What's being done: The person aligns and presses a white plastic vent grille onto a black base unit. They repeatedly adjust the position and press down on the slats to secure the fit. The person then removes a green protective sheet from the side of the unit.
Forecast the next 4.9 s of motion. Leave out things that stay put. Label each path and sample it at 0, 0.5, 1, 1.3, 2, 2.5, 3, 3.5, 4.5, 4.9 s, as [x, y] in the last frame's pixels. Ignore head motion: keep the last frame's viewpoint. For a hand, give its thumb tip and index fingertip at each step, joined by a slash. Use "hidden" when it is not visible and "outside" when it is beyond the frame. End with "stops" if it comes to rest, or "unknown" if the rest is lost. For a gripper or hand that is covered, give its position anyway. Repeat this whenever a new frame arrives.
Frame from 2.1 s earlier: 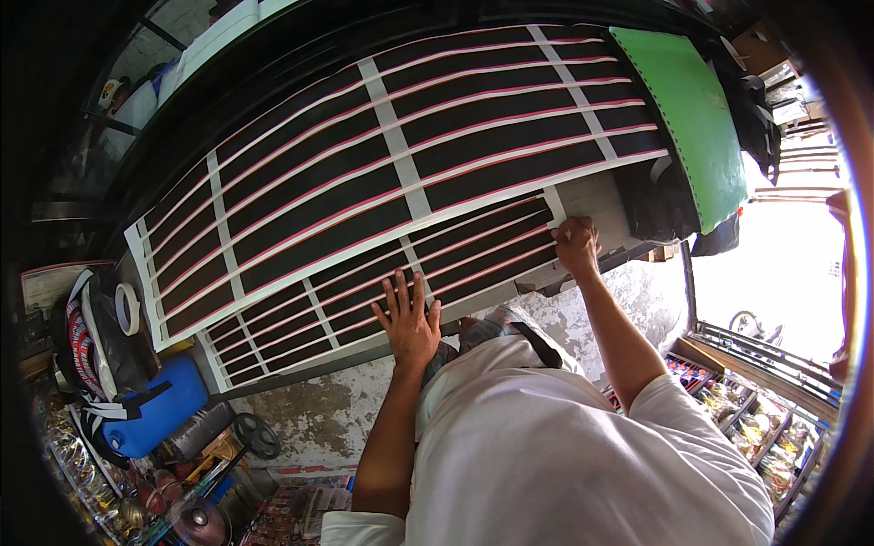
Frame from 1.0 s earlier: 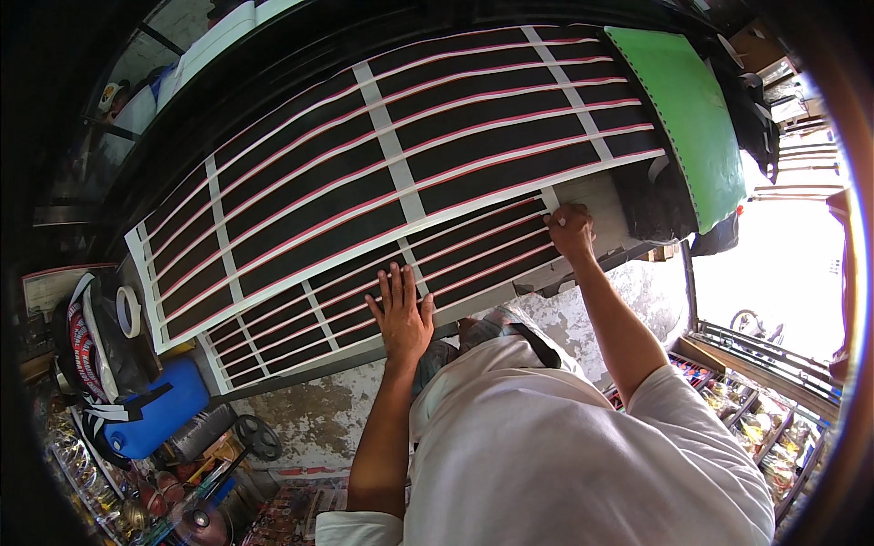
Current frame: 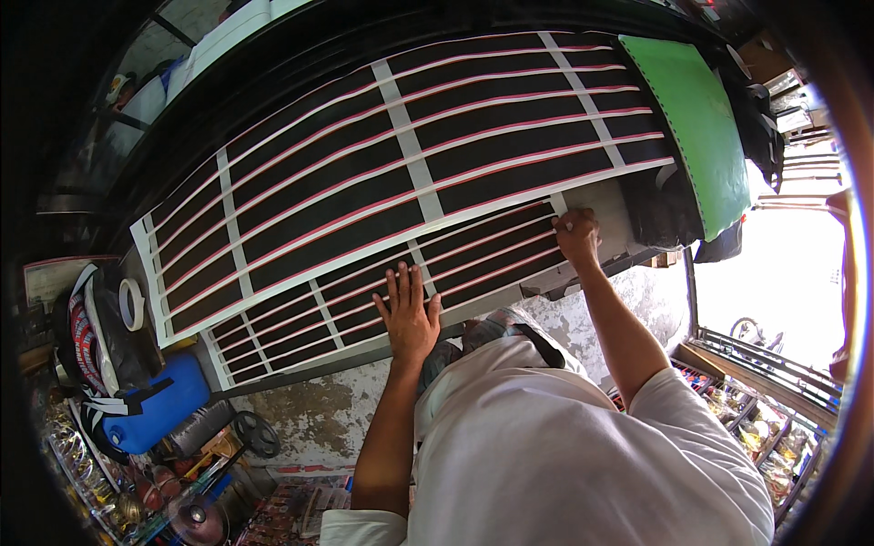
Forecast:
left hand: [437, 296]/[414, 267] [440, 289]/[417, 259] [439, 283]/[424, 253] [439, 282]/[424, 253] [440, 282]/[423, 253] [436, 266]/[413, 239] [436, 267]/[414, 240] [430, 258]/[408, 234] [440, 251]/[425, 229] [443, 249]/[427, 228]
right hand: [554, 221]/[560, 225] [547, 211]/[557, 213] [546, 208]/[553, 208] [547, 208]/[554, 209] [546, 204]/[553, 206] [544, 194]/[552, 192] [543, 191]/[552, 174] [544, 180]/[554, 159] [535, 181]/[542, 156] [538, 176]/[549, 153]

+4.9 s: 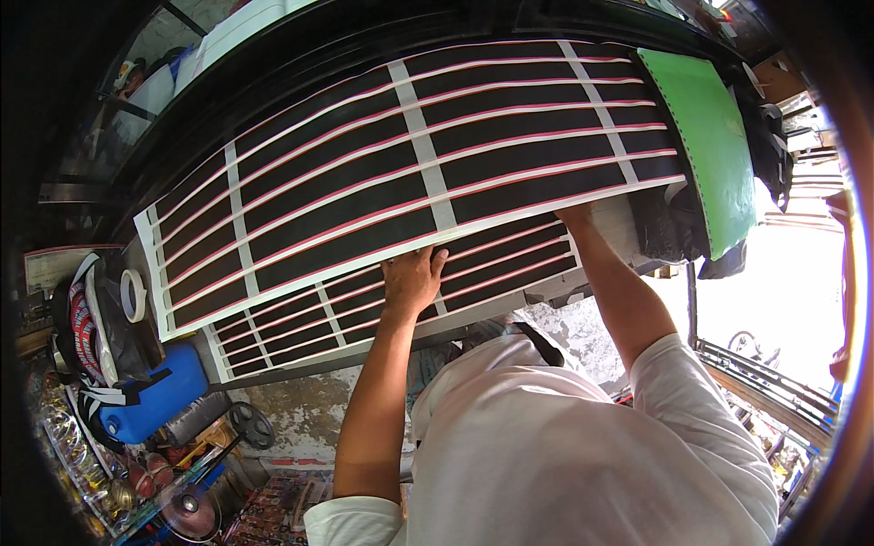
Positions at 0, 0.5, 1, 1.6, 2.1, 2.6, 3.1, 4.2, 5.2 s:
roll of masking tape: [132, 295] [132, 295] [132, 295] [137, 289] [277, 392] [480, 332] [551, 333] [582, 300] [562, 323]
left hand: [447, 253]/[432, 231] [426, 272]/[406, 246] [372, 387]/[351, 373] [148, 326]/[127, 318] [267, 433]/[270, 420] [487, 360]/[486, 349] [560, 344]/[557, 341] [597, 321]/[593, 316] [562, 299]/[571, 323]
right hand: [543, 183]/[555, 160] [556, 195]/[567, 178] [482, 312]/[481, 307] [444, 364]/[447, 363] [468, 398]/[469, 390] [498, 347]/[495, 309] [561, 314]/[560, 307] [522, 168]/[519, 144] [518, 157]/[517, 139]

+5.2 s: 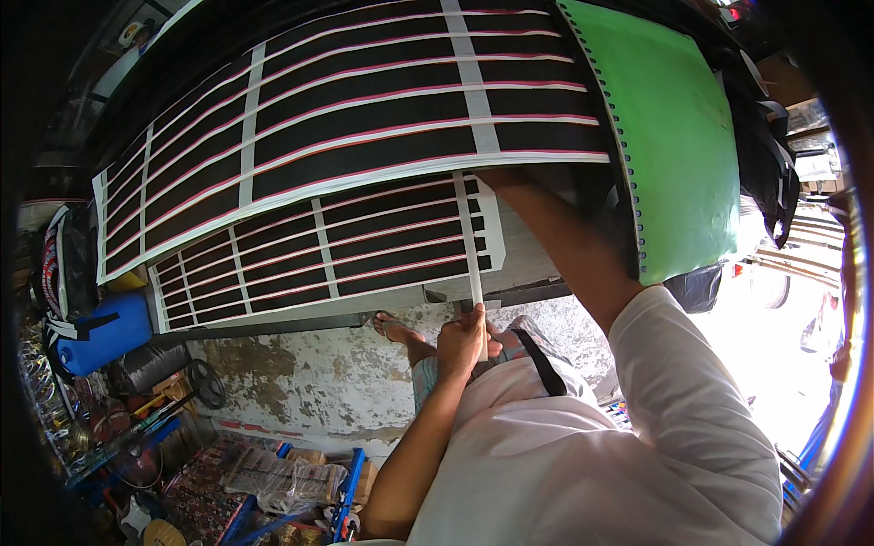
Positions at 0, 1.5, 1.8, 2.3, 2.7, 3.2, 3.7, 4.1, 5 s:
roll of masking tape: [478, 332] [470, 319] [473, 313] [489, 307] [389, 394] [248, 397] [85, 310] [88, 243] [85, 247]
left hand: [482, 304]/[490, 333] [484, 304]/[484, 326] [485, 304]/[480, 300] [513, 319]/[511, 306] [387, 386]/[394, 381] [251, 398]/[264, 406] [104, 328]/[97, 317] [98, 249]/[93, 239] [354, 305]/[327, 275]
right hand: [453, 140]/[455, 120] [481, 279]/[474, 272] [473, 273]/[461, 266] [476, 274]/[464, 264] [499, 324]/[517, 318] [458, 325]/[473, 322] [392, 360]/[406, 354] [399, 378]/[407, 376] [500, 258]/[507, 252]

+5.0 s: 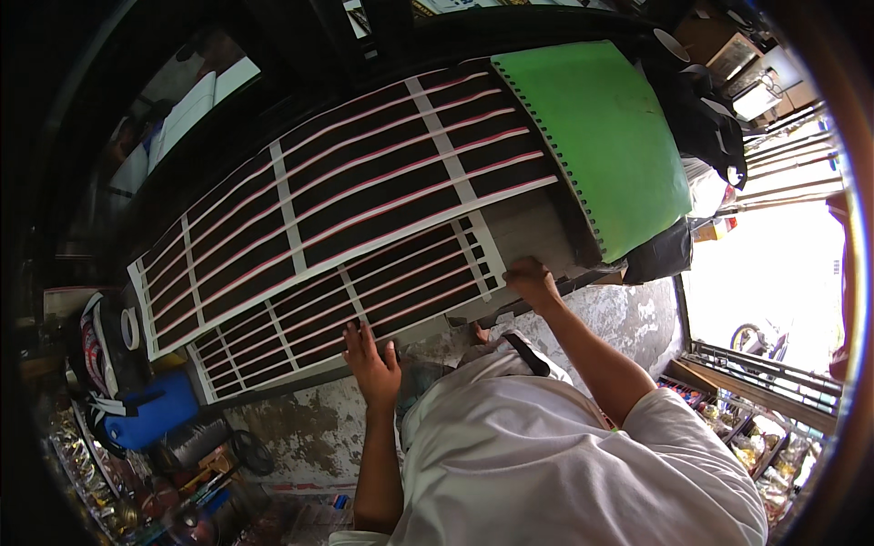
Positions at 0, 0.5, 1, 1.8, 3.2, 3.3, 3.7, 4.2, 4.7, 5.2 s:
left hand: [391, 344]/[363, 323] [433, 330]/[405, 304] [433, 330]/[399, 306] [362, 327]/[333, 313] [405, 344]/[371, 331] [404, 345]/[372, 331] [436, 337]/[406, 316] [486, 317]/[471, 294] [473, 297]/[468, 287] [474, 296]/[470, 287]
right hand: [506, 277]/[511, 270] [500, 271]/[507, 266] [496, 267]/[506, 262] [482, 269]/[487, 260] [497, 285]/[504, 277] [497, 283]/[503, 276] [497, 279]/[503, 275] [497, 280]/[503, 276] [502, 280]/[501, 270] [501, 284]/[493, 278]

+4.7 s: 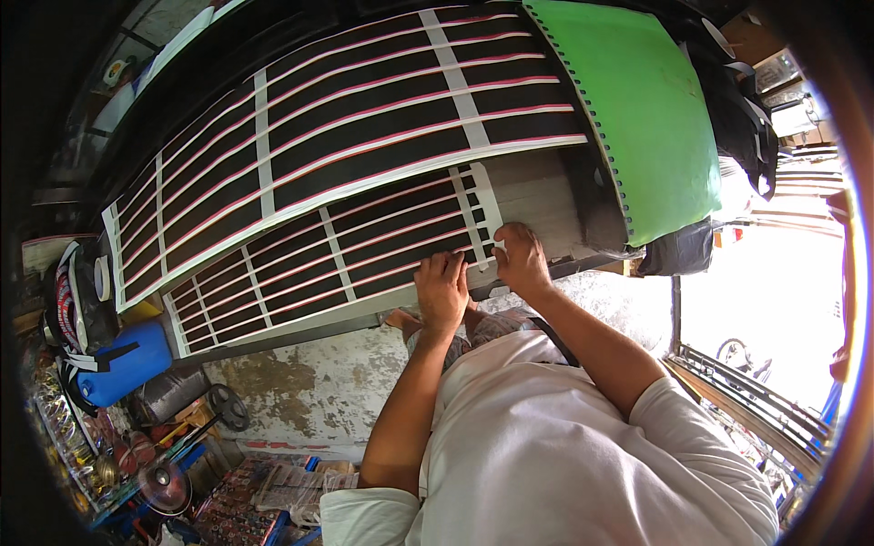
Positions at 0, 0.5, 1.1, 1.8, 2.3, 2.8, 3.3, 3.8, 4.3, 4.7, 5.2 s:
left hand: [466, 264]/[462, 253] [467, 264]/[464, 253] [471, 264]/[466, 253] [471, 262]/[468, 252] [469, 262]/[467, 251] [484, 264]/[481, 248] [483, 263]/[480, 251] [479, 267]/[473, 254] [452, 258]/[434, 233] [455, 263]/[454, 235] [454, 265]/[455, 234]
right hand: [499, 250]/[500, 239] [498, 255]/[491, 247] [487, 256]/[479, 248] [486, 261]/[483, 254] [506, 243]/[515, 235] [492, 248]/[497, 244] [490, 247]/[495, 253] [500, 247]/[511, 241] [487, 235]/[492, 232] stops

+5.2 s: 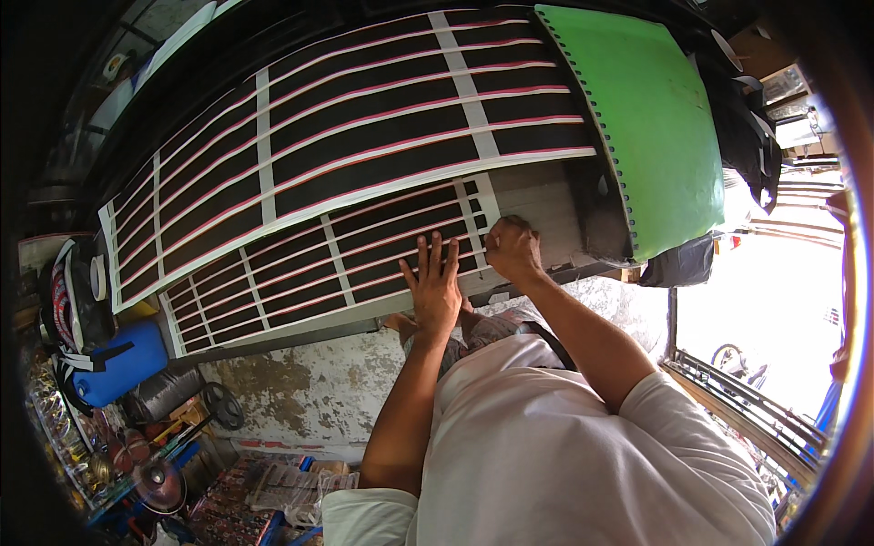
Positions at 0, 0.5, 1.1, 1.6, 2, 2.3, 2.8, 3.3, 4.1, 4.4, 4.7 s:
left hand: [453, 270]/[455, 240] [453, 268]/[455, 240] [446, 266]/[441, 244] [347, 289]/[323, 271] [444, 269]/[446, 255] [465, 252]/[468, 239] [475, 250]/[475, 240] [475, 251]/[473, 239] [352, 267]/[337, 254] [356, 273]/[337, 255] [356, 274]/[336, 256]
right hand: [491, 240]/[493, 238] [491, 240]/[495, 234] [495, 244]/[491, 235] [496, 245]/[492, 236] [496, 244]/[493, 237] [497, 244]/[493, 237] [497, 245]/[492, 236] [497, 246]/[492, 236] [484, 223]/[491, 223] stops

